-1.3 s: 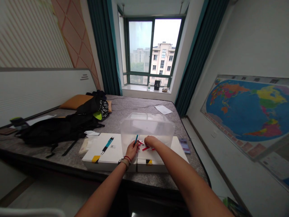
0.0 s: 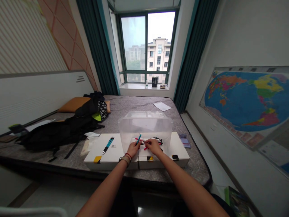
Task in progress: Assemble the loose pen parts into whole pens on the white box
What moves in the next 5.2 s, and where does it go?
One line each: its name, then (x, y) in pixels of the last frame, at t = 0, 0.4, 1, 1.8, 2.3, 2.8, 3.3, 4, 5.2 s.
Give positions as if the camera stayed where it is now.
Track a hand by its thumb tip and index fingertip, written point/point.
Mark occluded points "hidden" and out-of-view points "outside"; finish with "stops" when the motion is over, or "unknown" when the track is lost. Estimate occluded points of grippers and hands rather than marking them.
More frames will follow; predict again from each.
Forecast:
left hand: (141, 142)/(141, 147) (141, 142)/(141, 147) (143, 143)/(143, 147) (139, 139)/(141, 141) (140, 141)/(142, 142) (141, 141)/(142, 142) (141, 141)/(142, 141) (137, 139)/(136, 135) (141, 146)/(140, 140)

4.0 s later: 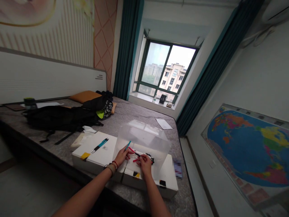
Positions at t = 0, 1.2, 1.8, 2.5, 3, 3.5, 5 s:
black pen grip section: (138, 155) (134, 156) (130, 150) (128, 151) (128, 151) (131, 152) (128, 155)
left hand: (130, 148)/(130, 144) (132, 157)/(133, 150) (131, 152)/(133, 149) (131, 152)/(133, 149) (131, 153)/(132, 150) (132, 155)/(133, 152) (131, 156)/(132, 154)
right hand: (140, 156)/(141, 156) (137, 157)/(137, 156) (137, 152)/(137, 150) (135, 154)/(136, 151) (135, 153)/(136, 151) (137, 151)/(137, 149) unknown

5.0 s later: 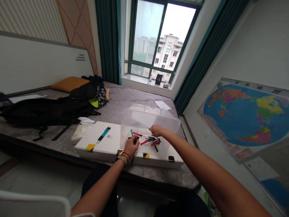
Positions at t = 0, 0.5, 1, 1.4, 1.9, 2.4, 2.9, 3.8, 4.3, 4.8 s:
thin pen refill: hidden hidden hidden (147, 132) (142, 137) (146, 137) (146, 130) (144, 130) hidden hidden

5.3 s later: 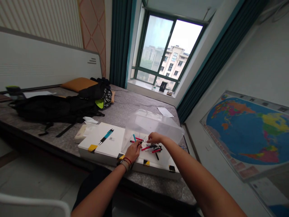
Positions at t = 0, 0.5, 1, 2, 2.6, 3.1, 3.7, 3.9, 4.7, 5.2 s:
teal pen barrel: (135, 138) (136, 139) (135, 139) (135, 138) (135, 139) (135, 139) (136, 139) (137, 141) (142, 131) (138, 144)
right hand: (150, 144)/(150, 143) (153, 143)/(152, 141) (156, 140)/(154, 140) (157, 139)/(155, 138) (155, 150)/(155, 146) (147, 145)/(146, 139) (136, 136)/(138, 134) (135, 139)/(136, 136) (143, 130)/(144, 128) (142, 142)/(141, 141)

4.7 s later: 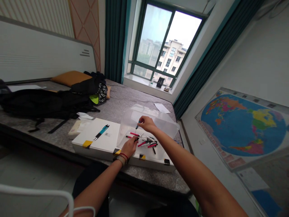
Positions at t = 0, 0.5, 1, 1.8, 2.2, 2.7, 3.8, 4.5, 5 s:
teal pen barrel: (138, 126) (134, 139) stops
right hand: (139, 125)/(140, 123) (138, 137)/(137, 136) (145, 136)/(146, 135) (146, 146)/(143, 143) (139, 137)/(137, 137) (136, 141)/(135, 140) (142, 138)/(140, 138) (141, 139)/(141, 139) (141, 138)/(139, 138)

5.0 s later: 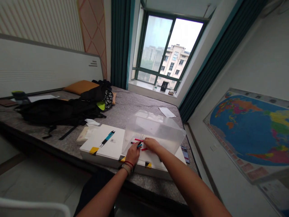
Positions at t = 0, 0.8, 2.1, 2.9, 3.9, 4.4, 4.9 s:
right hand: (146, 144)/(145, 144) (149, 142)/(147, 141) (145, 148)/(141, 147) (142, 146)/(141, 146) (142, 146)/(141, 144) (151, 142)/(151, 142) (154, 142)/(153, 142)

